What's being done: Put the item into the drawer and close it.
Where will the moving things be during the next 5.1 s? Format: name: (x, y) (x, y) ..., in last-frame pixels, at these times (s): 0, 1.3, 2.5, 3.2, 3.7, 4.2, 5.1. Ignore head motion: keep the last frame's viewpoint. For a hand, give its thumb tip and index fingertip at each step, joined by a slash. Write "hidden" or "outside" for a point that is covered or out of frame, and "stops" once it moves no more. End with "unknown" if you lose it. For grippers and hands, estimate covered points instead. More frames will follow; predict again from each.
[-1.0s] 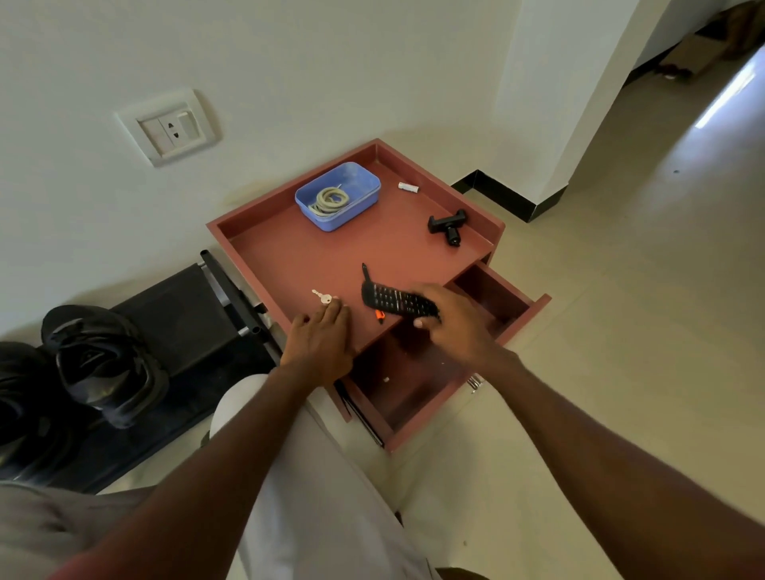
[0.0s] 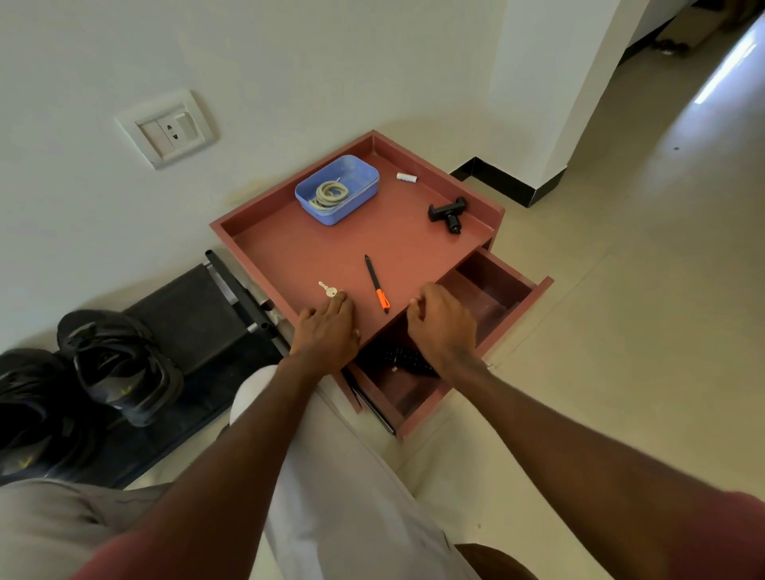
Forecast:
small silver key: (329, 289) (329, 289) (412, 288) (444, 326) stops
black phone holder clamp: (448, 214) (448, 214) (448, 214) (448, 214) (444, 212) (452, 231) (462, 304)
left hand: (355, 330)/(349, 299) (330, 305)/(317, 277) (374, 304)/(360, 274) (397, 296)/(375, 271) (416, 295)/(401, 266) stops
right hand: (410, 299)/(415, 304) (433, 284)/(432, 293) (410, 287)/(438, 286) (455, 309)/(453, 307) (445, 221)/(447, 195) (455, 242)/(451, 230) (463, 299)/(466, 293)

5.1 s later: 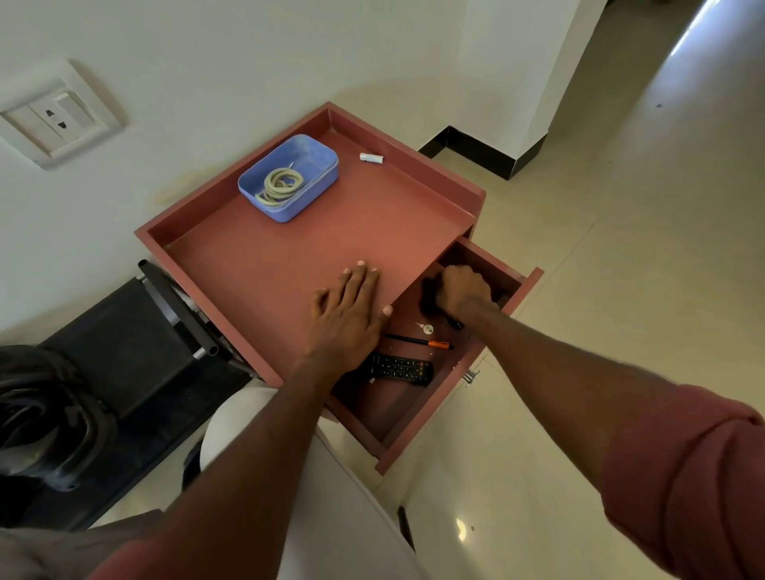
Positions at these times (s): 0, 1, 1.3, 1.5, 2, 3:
small white battery: (372, 158) (371, 183) (371, 191) (400, 237) hidden hidden
reddish-brown drawer: (433, 355) (433, 355) (433, 355) (433, 355) (433, 355) (408, 326)
left hand: (385, 304)/(372, 268) (362, 275)/(342, 247) (363, 276)/(344, 249) (363, 279)/(345, 249) (428, 364)/(372, 303) (382, 368)/(323, 297)
right hand: (444, 298)/(446, 291) (378, 173)/(372, 152) (375, 200)/(382, 193) (401, 243)/(408, 239) (436, 325)/(440, 310) (410, 329)/(388, 280)

